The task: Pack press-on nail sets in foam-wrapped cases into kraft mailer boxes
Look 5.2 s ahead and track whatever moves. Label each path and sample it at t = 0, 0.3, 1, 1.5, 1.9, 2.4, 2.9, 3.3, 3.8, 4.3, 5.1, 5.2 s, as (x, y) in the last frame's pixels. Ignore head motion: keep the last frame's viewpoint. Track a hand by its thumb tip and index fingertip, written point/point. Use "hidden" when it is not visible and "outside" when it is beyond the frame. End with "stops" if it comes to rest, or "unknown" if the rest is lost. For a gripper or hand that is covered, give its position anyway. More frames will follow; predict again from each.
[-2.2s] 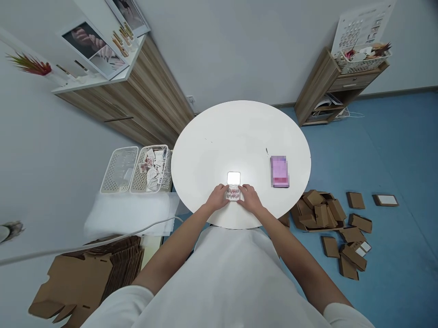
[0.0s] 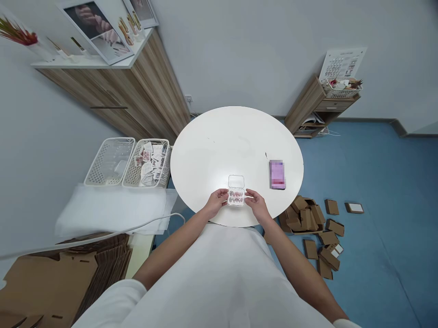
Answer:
clear plastic case of press-on nails: (236, 195) (241, 199) (249, 199) (251, 199) (251, 198) (248, 197) (253, 197) (252, 198) (239, 195) (218, 191) (181, 167) (181, 166)
left hand: (229, 195)/(229, 193) (235, 199)/(233, 196) (242, 199)/(240, 196) (243, 199)/(242, 195) (241, 197)/(241, 193) (243, 202)/(238, 193) (247, 205)/(243, 200) (246, 205)/(245, 210) (234, 203)/(233, 209) (209, 196)/(211, 192) (180, 174)/(179, 169) (181, 175)/(179, 168)
right hand: (246, 200)/(246, 190) (254, 197)/(250, 192) (259, 191)/(255, 184) (261, 192)/(258, 186) (261, 194)/(257, 189) (259, 200)/(257, 191) (262, 204)/(263, 201) (260, 205)/(261, 201) (246, 201)/(248, 198) (224, 195)/(228, 192) (184, 173)/(189, 169) (184, 173)/(189, 168)

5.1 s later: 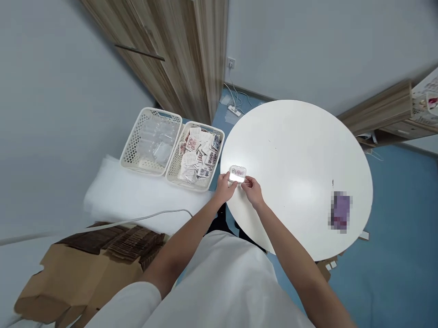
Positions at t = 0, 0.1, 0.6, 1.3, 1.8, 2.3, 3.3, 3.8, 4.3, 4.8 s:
white foam wrapping sheet: (146, 200) (146, 200) (146, 200) (146, 200) (146, 200) (146, 200) (144, 206) (149, 206) (265, 206) (295, 212)
left hand: (236, 182)/(231, 172) (235, 182)/(230, 171) (234, 184)/(228, 169) (230, 213)/(230, 203) (207, 252)/(203, 242) (176, 227)/(173, 221) (161, 229)/(169, 219) (188, 227)/(171, 219) (244, 222)/(228, 205) (279, 216)/(272, 198)
right hand: (242, 184)/(245, 177) (241, 183)/(243, 175) (239, 182)/(244, 172) (246, 221)/(245, 208) (230, 239)/(225, 233) (189, 229)/(183, 219) (167, 205)/(175, 191) (190, 215)/(195, 195) (307, 246)/(333, 234) (325, 255)/(325, 242)

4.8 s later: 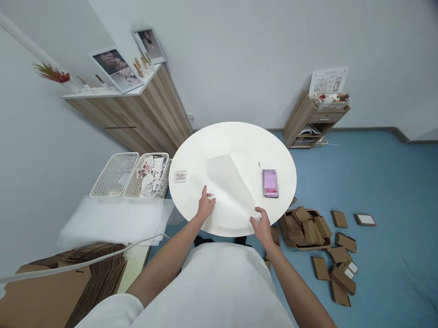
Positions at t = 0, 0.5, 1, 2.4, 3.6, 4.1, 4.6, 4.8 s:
clear plastic case of press-on nails: (180, 177) (180, 177) (180, 177) (180, 177) (180, 177) (186, 176) (222, 190) (225, 195)
left hand: (214, 199)/(205, 186) (213, 199)/(209, 192) (222, 214)/(221, 199) (215, 215)/(218, 202) unknown
right hand: (254, 217)/(255, 209) (246, 221)/(243, 216) (239, 216)/(238, 205) (241, 216)/(239, 209) (194, 183)/(194, 176) (195, 185)/(195, 175) (236, 202)/(234, 190) (239, 207)/(236, 195)

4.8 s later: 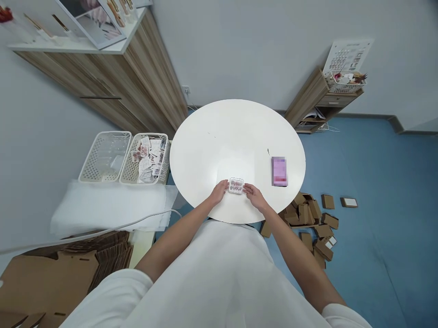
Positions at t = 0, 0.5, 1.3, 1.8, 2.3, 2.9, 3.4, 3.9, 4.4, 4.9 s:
left hand: (225, 181)/(228, 180) (227, 186)/(228, 184) (228, 205)/(228, 206) (224, 201)/(227, 203) (224, 199)/(226, 199) (221, 192)/(225, 187) (229, 202)/(234, 196) (230, 205)/(232, 197) (232, 206)/(233, 201) (231, 194)/(231, 190)
right hand: (247, 196)/(244, 184) (247, 198)/(243, 185) (244, 205)/(243, 207) (244, 208)/(243, 202) (251, 199)/(246, 198) (249, 191)/(248, 187) (248, 193)/(247, 187) (240, 205)/(238, 197) (240, 205)/(239, 200) (241, 192)/(240, 188)

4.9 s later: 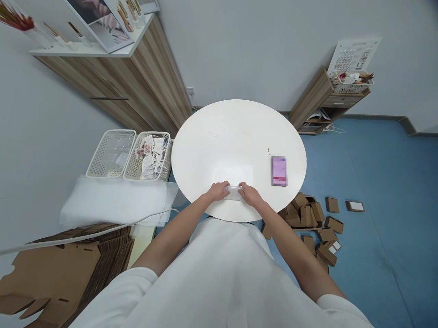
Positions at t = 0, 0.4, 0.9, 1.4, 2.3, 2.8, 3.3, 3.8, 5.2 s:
white foam wrapping sheet: (233, 184) (234, 185) (235, 186) (234, 181) (235, 181) (233, 180) (231, 179) (229, 180) (232, 175)
left hand: (229, 192)/(230, 188) (230, 190)/(229, 185) (229, 191)/(231, 181) (231, 202)/(233, 188) (233, 203)/(237, 188) (235, 205)/(240, 190) (237, 199)/(238, 186) (233, 203)/(238, 192) (229, 191)/(230, 187)
right hand: (240, 190)/(239, 187) (240, 188)/(239, 186) (246, 186)/(247, 178) (238, 197)/(235, 191) (246, 184)/(259, 182) (245, 183)/(250, 179) (240, 180)/(241, 180) (239, 182)/(239, 179) (235, 194)/(235, 186)

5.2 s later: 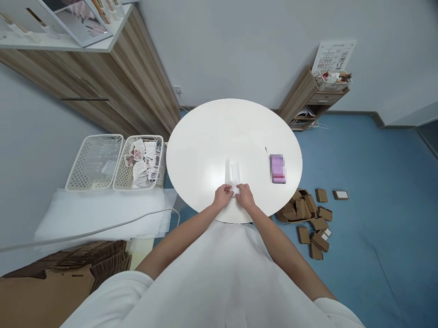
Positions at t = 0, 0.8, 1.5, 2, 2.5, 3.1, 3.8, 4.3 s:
white foam wrapping sheet: (233, 177) (235, 179) (235, 184) (236, 196) (237, 186) stops
left hand: (232, 193)/(231, 188) (241, 207)/(240, 193) (231, 204)/(235, 187) (230, 210)/(237, 197) (230, 193)/(230, 189) (230, 189)/(226, 182) (232, 192)/(225, 182) (232, 193)/(234, 185)
right hand: (238, 195)/(236, 187) (241, 194)/(232, 186) (241, 201)/(234, 188) (244, 205)/(235, 197) (240, 192)/(239, 189) (243, 188)/(246, 180) (244, 193)/(244, 183) (241, 191)/(240, 181)

